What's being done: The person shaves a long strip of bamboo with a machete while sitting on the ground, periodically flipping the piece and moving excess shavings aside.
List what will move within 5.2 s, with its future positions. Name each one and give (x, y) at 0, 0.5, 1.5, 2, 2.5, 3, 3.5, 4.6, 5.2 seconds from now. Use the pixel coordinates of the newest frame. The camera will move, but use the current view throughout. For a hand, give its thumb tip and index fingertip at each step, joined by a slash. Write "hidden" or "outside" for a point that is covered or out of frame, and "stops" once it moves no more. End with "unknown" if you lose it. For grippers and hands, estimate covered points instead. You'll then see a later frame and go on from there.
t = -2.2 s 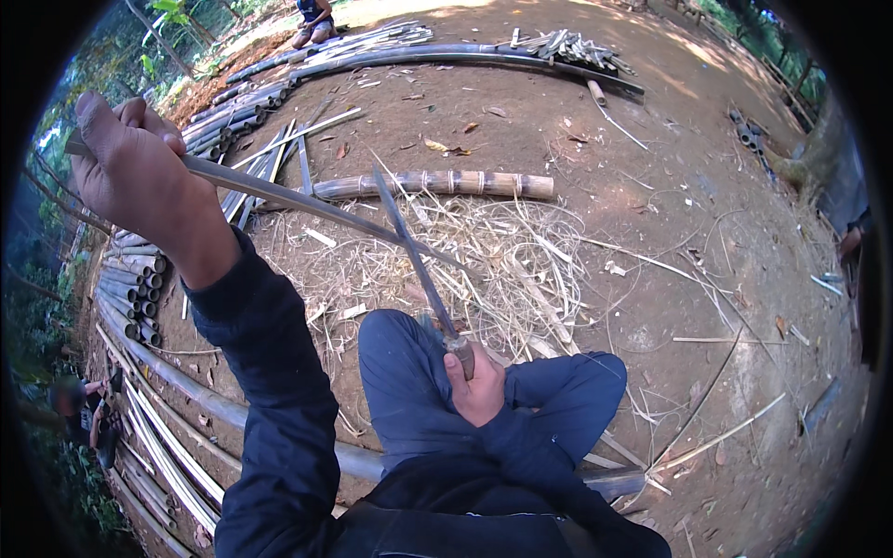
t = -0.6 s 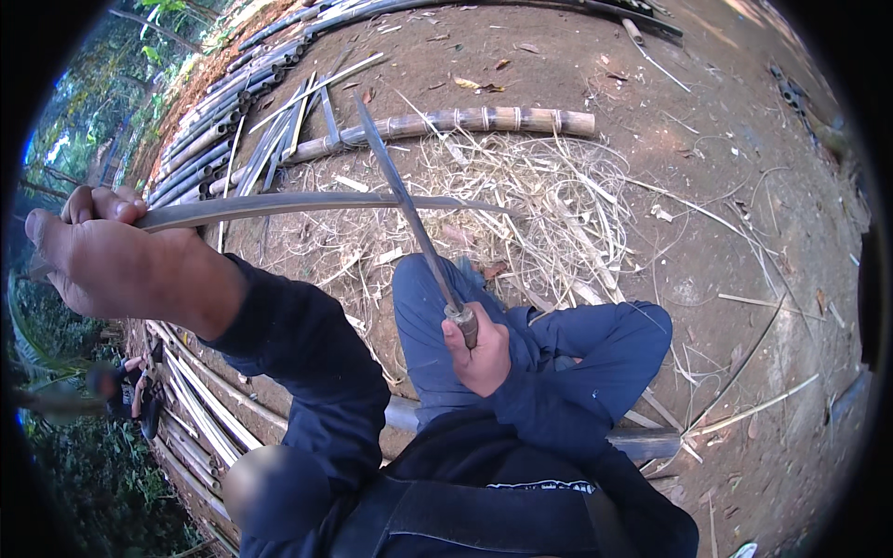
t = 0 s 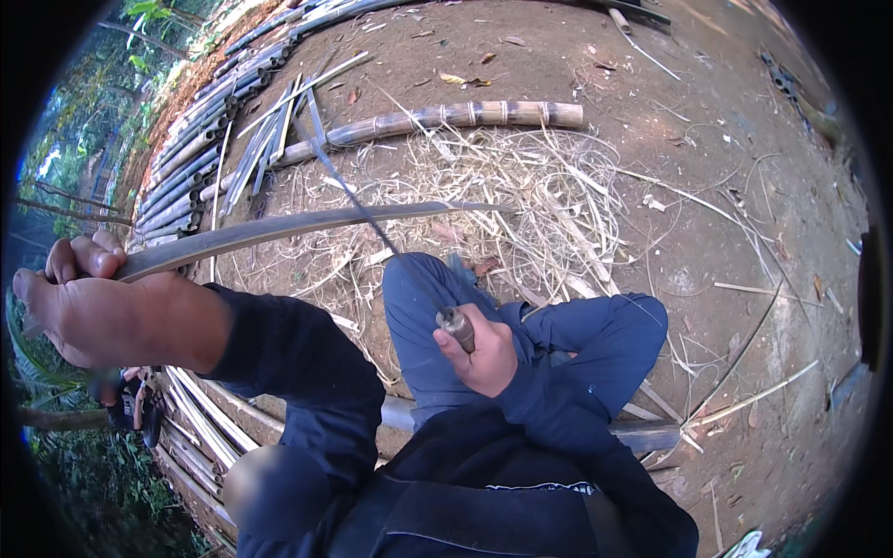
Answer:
machete: (391, 247) (460, 240) (485, 236) (483, 233) (470, 233) (478, 236) (535, 238) (542, 270) (540, 267)
long flat bamboo strip: (321, 219) (330, 221) (346, 224) (362, 236) (367, 236) (355, 234) (369, 233) (328, 331) (484, 319)
left hand: (29, 273)/(57, 268) (50, 286)/(73, 271) (69, 355)/(93, 324) (76, 414)/(94, 359) (71, 399)/(96, 356) (75, 367)/(107, 321) (80, 343)/(109, 318) (218, 417)/(232, 402) (374, 496)/(377, 505)
right hand: (449, 316)/(459, 313) (470, 306)/(480, 306) (482, 283)/(490, 295) (488, 283)/(493, 295) (482, 282)/(489, 291) (501, 266)/(511, 277) (542, 257)/(548, 274) (542, 280)/(540, 292) (540, 290)/(541, 295)

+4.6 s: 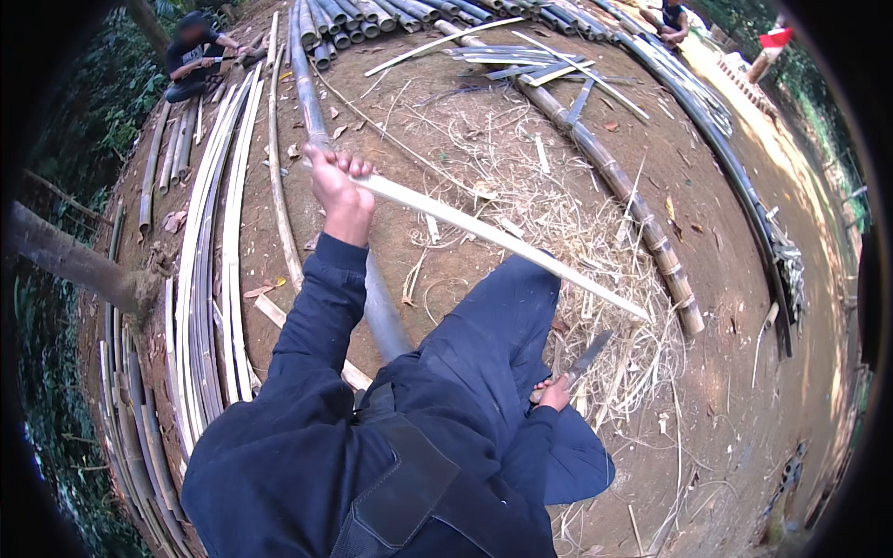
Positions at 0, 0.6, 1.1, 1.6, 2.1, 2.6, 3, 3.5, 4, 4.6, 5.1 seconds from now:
machete: (576, 367) (576, 364) (579, 366) (570, 360) (568, 359) (563, 354) (564, 355) (563, 353) (572, 367) (560, 358) (559, 358)
long flat bamboo strip: (488, 233) (528, 350) (528, 350) (528, 350) (528, 350) (528, 350) (528, 350) (528, 350) (528, 350) (528, 350) (540, 339)
left hand: (299, 151)/(330, 158) (271, 346)/(262, 354) (274, 433)/(259, 434) (279, 419)/(270, 421) (274, 393)/(271, 395) (290, 225)/(300, 221) (141, 531)/outside (129, 536)/outside (174, 326)/(274, 333) (494, 100)/(498, 99) (457, 375)/(422, 376)
right hand: (569, 372)/(557, 376) (559, 375)/(553, 378) (562, 374)/(557, 378) (556, 365)/(557, 375) (553, 366)/(555, 375) (548, 370)/(549, 376) stops

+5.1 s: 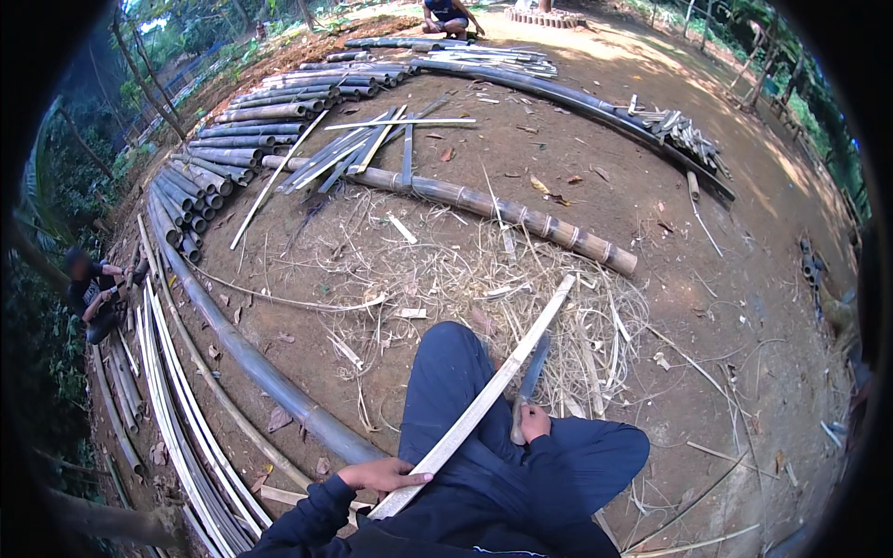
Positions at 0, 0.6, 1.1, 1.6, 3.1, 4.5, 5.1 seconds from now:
machete: (529, 385) (528, 385) (529, 383) (524, 387) (548, 379) (514, 289) (541, 324)
long flat bamboo strip: (491, 392) (466, 387) (456, 366) (441, 308) (497, 226) (532, 242) (534, 254)
left hand: (433, 473)/(414, 486) (413, 451)/(408, 466) (355, 382)/(398, 390) (317, 323)/(357, 285) (335, 6)/(390, 80) outside/(397, 40) outside/(384, 36)
right hand: (523, 403)/(525, 409) (517, 409)/(525, 412) (518, 406)/(526, 409) (522, 402)/(540, 406) (532, 404)/(557, 400) (503, 364)/(514, 364) (519, 367)/(524, 373)

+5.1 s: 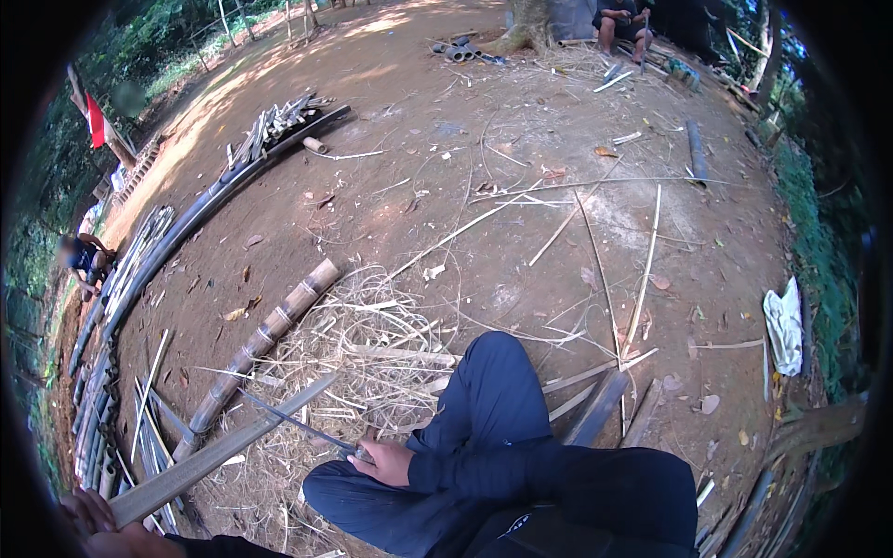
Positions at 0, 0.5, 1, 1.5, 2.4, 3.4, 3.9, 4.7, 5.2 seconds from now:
machete: (314, 431) (376, 412) (401, 415) (408, 432) stops
long flat bamboo strip: (230, 444) (198, 475) outside (357, 239) (424, 354) (401, 369) stops
right hand: (348, 463)/(361, 454) (397, 434)/(411, 435) (416, 434)/(420, 410) (314, 332)/(313, 330) (480, 298)/(468, 303) (427, 445)/(428, 424) (433, 448)/(429, 424) (414, 387)/(411, 363) (422, 363)/(411, 344)

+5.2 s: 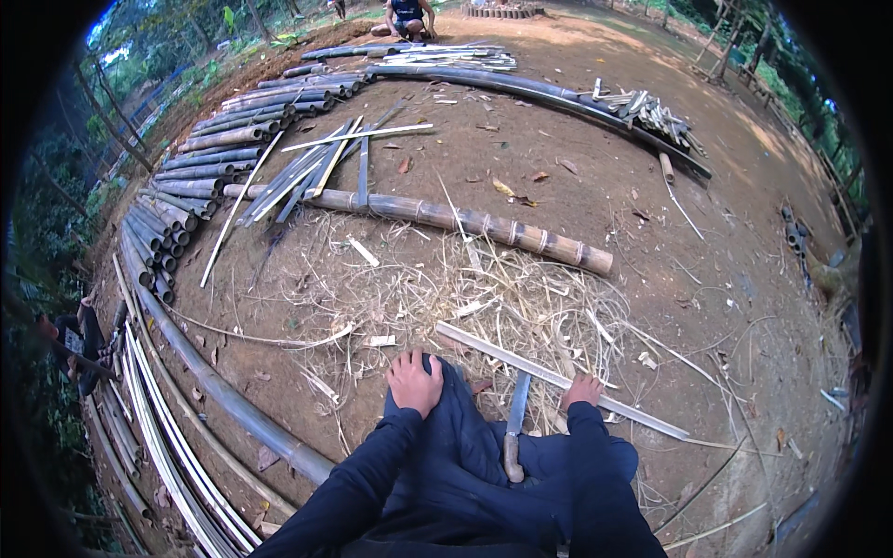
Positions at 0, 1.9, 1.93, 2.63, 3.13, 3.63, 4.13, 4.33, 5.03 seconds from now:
machete: (516, 421) (519, 404) (518, 405) (554, 424) (521, 396) (520, 394) (477, 396) (491, 400) (448, 402)
long flat bamboo strip: (561, 381) (395, 323) (399, 320) (491, 307) (484, 335) (498, 382) (493, 452) (491, 451) (501, 493)
left hand: (434, 358)/(420, 349) (67, 231)/(151, 241) (81, 219)/(170, 230) (357, 180)/(429, 207) (382, 259)/(440, 244) (409, 277)/(473, 290) (318, 424)/(399, 409) (308, 435)/(390, 417) (307, 500)/(378, 467)
right hand: (569, 392)/(581, 374) (499, 436)/(520, 425) (499, 436)/(519, 424) (540, 451)/(552, 443) (500, 449)/(526, 422) (502, 455)/(519, 426) (485, 470)/(503, 441) (486, 470)/(503, 441) (485, 469)/(497, 448)

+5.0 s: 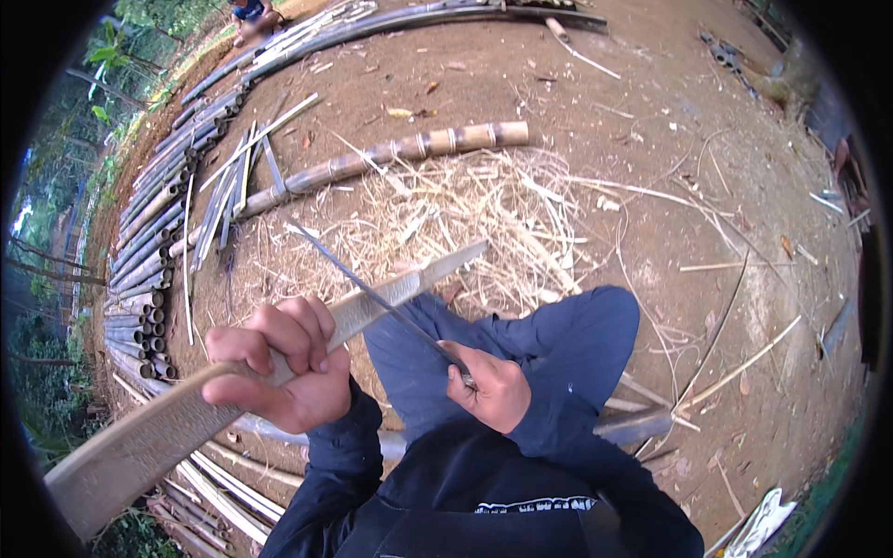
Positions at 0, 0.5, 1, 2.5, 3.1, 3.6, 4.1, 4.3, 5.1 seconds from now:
machete: (386, 307) (423, 297) (460, 276) (503, 263) (504, 296) stops
long flat bamboo strip: (332, 325) (343, 321) (341, 328) (349, 293) (244, 353) (372, 311) (457, 271) (482, 269) (503, 231)
left hand: (205, 394)/(267, 358) (230, 396)/(296, 358) (209, 416)/(270, 376) (173, 355)/(224, 338) (76, 405)/(104, 404) (210, 288)/(243, 278) (228, 263)/(237, 256) (220, 262)/(232, 247) (452, 374)/(412, 314)
right hand: (458, 359)/(459, 334) (468, 351)/(469, 337) (480, 333)/(488, 335) (517, 284)/(523, 285) (539, 283)/(564, 248) (572, 332)/(578, 322) (616, 360)/(624, 357) (619, 361)/(628, 358) (501, 178)/(493, 187)

